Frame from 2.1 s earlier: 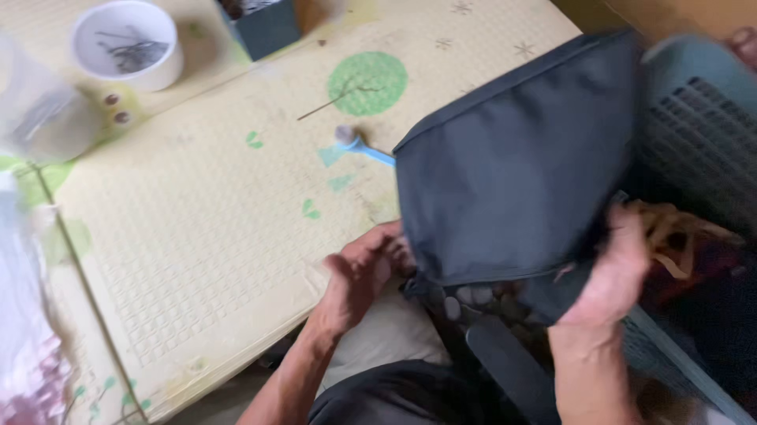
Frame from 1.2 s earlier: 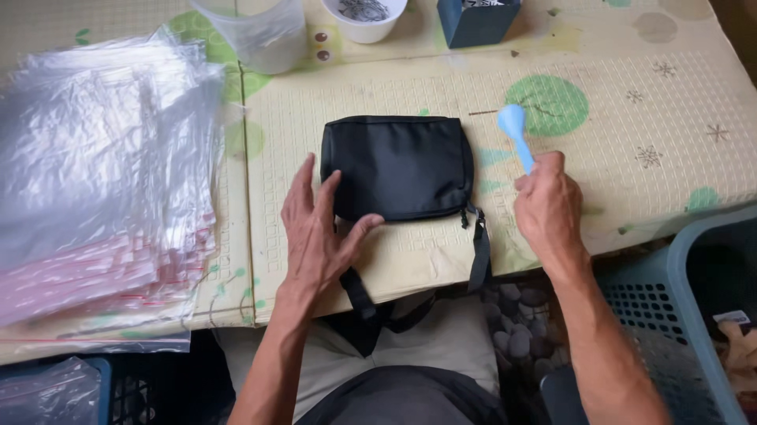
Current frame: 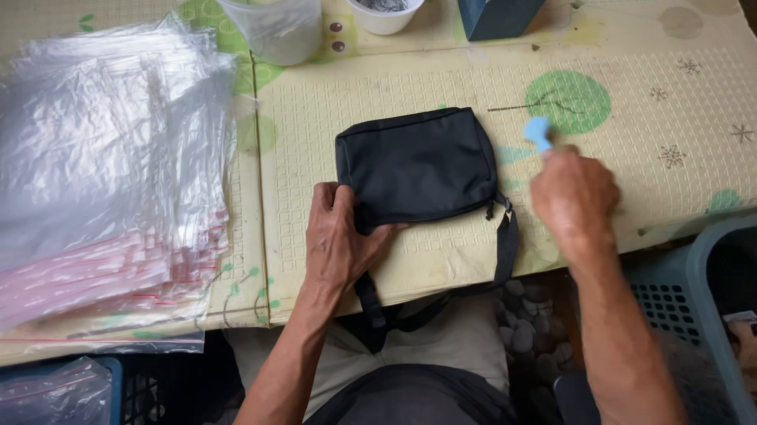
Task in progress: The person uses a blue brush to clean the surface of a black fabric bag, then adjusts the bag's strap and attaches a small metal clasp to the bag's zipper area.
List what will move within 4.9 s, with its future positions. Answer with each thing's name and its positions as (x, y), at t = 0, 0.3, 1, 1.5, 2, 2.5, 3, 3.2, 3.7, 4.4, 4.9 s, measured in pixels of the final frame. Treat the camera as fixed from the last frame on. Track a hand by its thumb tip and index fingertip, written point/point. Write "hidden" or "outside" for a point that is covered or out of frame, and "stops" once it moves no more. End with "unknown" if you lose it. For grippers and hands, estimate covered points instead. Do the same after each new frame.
black fabric bag with strap: (415, 166) (420, 162) (414, 166) (420, 167) (428, 158) (433, 151) (436, 156) stops
light blue brush: (542, 138) (395, 187) (468, 193) (496, 195) (505, 205) (430, 233) (441, 253) (474, 213) (472, 221) (458, 228) (519, 145)
left hand: (395, 226)/(355, 206) (391, 217)/(354, 205) (393, 229)/(350, 207) (400, 230)/(363, 209) (401, 199)/(388, 212) (409, 200)/(398, 212) (408, 202)/(395, 210) (406, 202)/(394, 211) (409, 202)/(392, 212) (418, 214)/(395, 217) (414, 219)/(401, 218)
right hand: (542, 165)/(554, 182) (430, 219)/(419, 234) (479, 234)/(482, 242) (512, 227)/(509, 241) (519, 249)/(498, 257) (450, 254)/(438, 276) (477, 281)/(486, 303) (501, 234)/(502, 249) (495, 239)/(477, 255) (489, 254)/(475, 276) (545, 165)/(535, 187)

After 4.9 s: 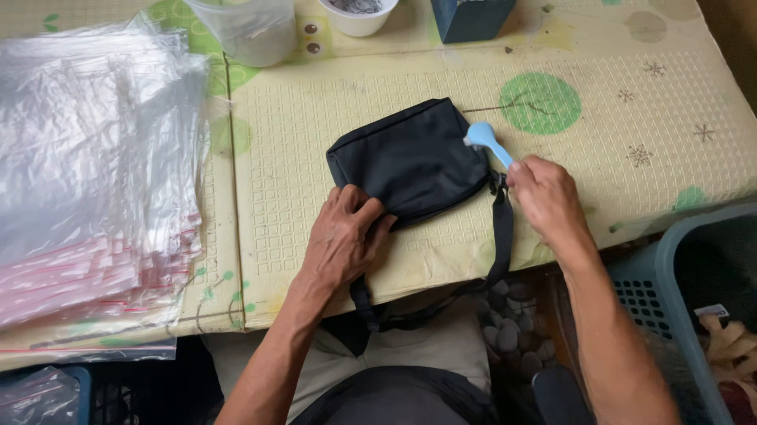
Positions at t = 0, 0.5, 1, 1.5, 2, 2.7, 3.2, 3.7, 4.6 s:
black fabric bag with strap: (408, 159) (409, 152) (425, 154) (433, 186) (394, 166) (395, 173) (391, 143) (390, 158) (394, 159)
light blue brush: (491, 145) (361, 172) (493, 104) (484, 97) (419, 76) (456, 168) (456, 61) (358, 148) (474, 142)
left hand: (390, 219)/(376, 218) (391, 221)/(352, 192) (408, 222)/(387, 209) (338, 160)/(388, 145) (347, 178)/(346, 155) (352, 192)/(333, 164) (346, 185)/(322, 158) (361, 209)/(327, 158) (363, 209)/(325, 166)
right hand: (517, 164)/(508, 186) (393, 185)/(397, 203) (504, 141)/(493, 155) (492, 138)/(477, 161) (439, 108)/(429, 121) (485, 190)/(479, 211) (470, 101)/(463, 123) (384, 159)/(380, 167) (487, 165)/(492, 188)

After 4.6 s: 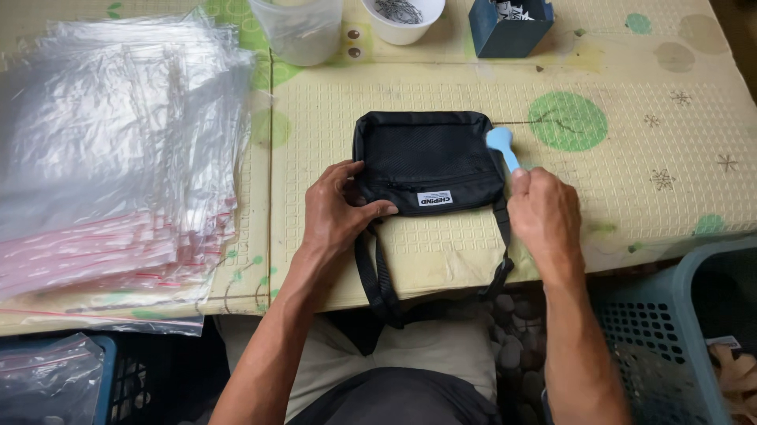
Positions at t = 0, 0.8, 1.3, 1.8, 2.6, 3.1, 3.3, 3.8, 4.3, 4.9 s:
light blue brush: (506, 151) (442, 189) (419, 213) (434, 210) (423, 132) (448, 218) (509, 231) (471, 229) (527, 211) (472, 220)
left hand: (394, 207)/(359, 164) (394, 210)/(358, 165) (394, 215)/(360, 164) (388, 215)/(356, 164) (387, 207)/(369, 170) (393, 212)/(373, 175) (396, 219)/(402, 186) (403, 180)/(384, 191) (404, 180)/(393, 189) (405, 178)/(392, 191)
right hand: (518, 173)/(519, 197) (453, 221)/(448, 243) (422, 244)/(414, 271) (454, 242)/(443, 264) (441, 150)/(448, 170) (452, 245)/(443, 269) (493, 262)/(477, 283) (460, 265)/(450, 286) (510, 227)/(513, 245) (460, 249)/(456, 264)

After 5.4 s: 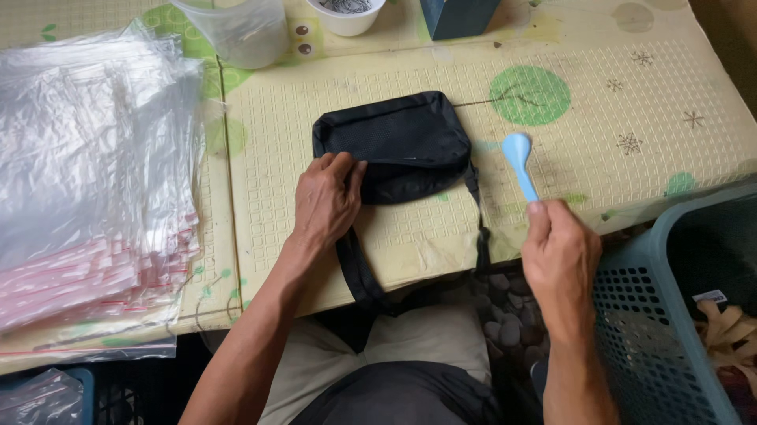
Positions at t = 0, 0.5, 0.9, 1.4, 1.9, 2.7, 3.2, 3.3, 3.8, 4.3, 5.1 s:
black fabric bag with strap: (393, 145) (392, 135) (396, 136) (362, 133) (336, 139) (350, 130) (352, 122) (354, 121) (358, 122) (353, 122) (351, 127)
light blue brush: (522, 169) (521, 128) (504, 127) stops
left hand: (362, 165)/(353, 178) (359, 144)/(350, 155) (350, 181)/(349, 143) (276, 185)/(266, 159) (246, 172)/(243, 165) (266, 165)/(265, 163) (263, 153)/(247, 162) (275, 151)/(255, 159) (276, 164)/(266, 157) (257, 158)/(249, 159) (232, 159)/(236, 160)
right hand: (540, 205)/(534, 218) (512, 168)/(532, 157) (536, 155)/(539, 142) (522, 165)/(528, 144) (505, 178)/(501, 153) (495, 158)/(499, 163) (496, 161)/(498, 166) (498, 160)/(498, 164) (505, 158)/(502, 165) (498, 160)/(500, 162) (492, 161)/(500, 161)

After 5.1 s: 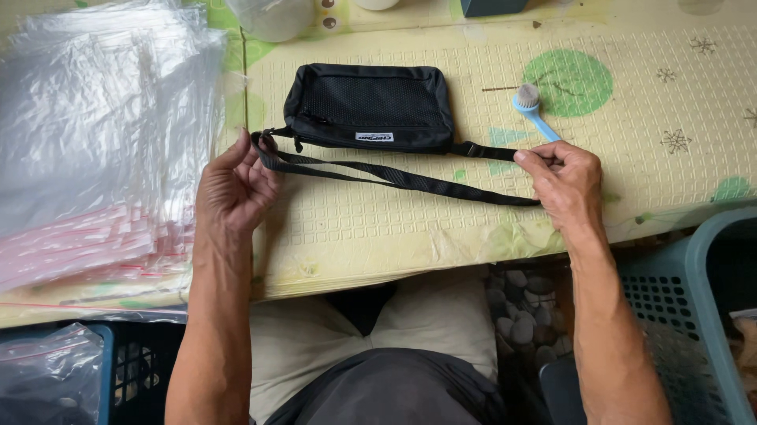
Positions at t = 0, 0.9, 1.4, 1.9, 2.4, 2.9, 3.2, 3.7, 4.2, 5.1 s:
black fabric bag with strap: (369, 109) (368, 115) (365, 119) (366, 121) (363, 114) (374, 116) (374, 110) (378, 110) (384, 111) (395, 123)
left hand: (248, 136)/(252, 136) (258, 145)/(259, 143) (258, 143)/(260, 138) (274, 152)/(265, 146) (264, 132)/(248, 138) (272, 137)/(254, 142) (275, 143)/(257, 136) (281, 143)/(270, 139) (284, 153)/(267, 141) (325, 191)/(309, 177)
right hand: (517, 152)/(526, 153) (538, 198)/(540, 148) (517, 188)/(531, 155) (510, 178)/(528, 159) (528, 160)/(531, 164) (534, 156)/(537, 158) (532, 157)/(536, 156) (538, 156)/(538, 160) (540, 158)/(543, 156) (547, 154)/(550, 154)

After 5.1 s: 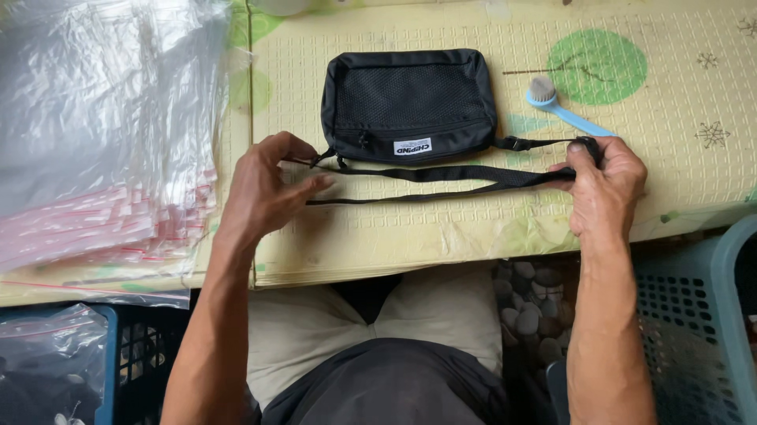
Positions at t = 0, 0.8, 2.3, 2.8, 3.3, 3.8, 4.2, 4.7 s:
left hand: (332, 178)/(315, 162) (295, 162)/(316, 157) (305, 188)/(315, 178) (327, 194)/(297, 175) (299, 193)/(289, 184) (289, 192)/(288, 189) (309, 209)/(299, 196) (311, 185)/(300, 160)
right hand: (571, 144)/(574, 144) (576, 145)/(574, 140) (579, 143)/(575, 137) (578, 146)/(575, 136) (573, 150)/(567, 137) (534, 172)/(569, 115) (569, 144)/(570, 132) (569, 145)/(571, 132)

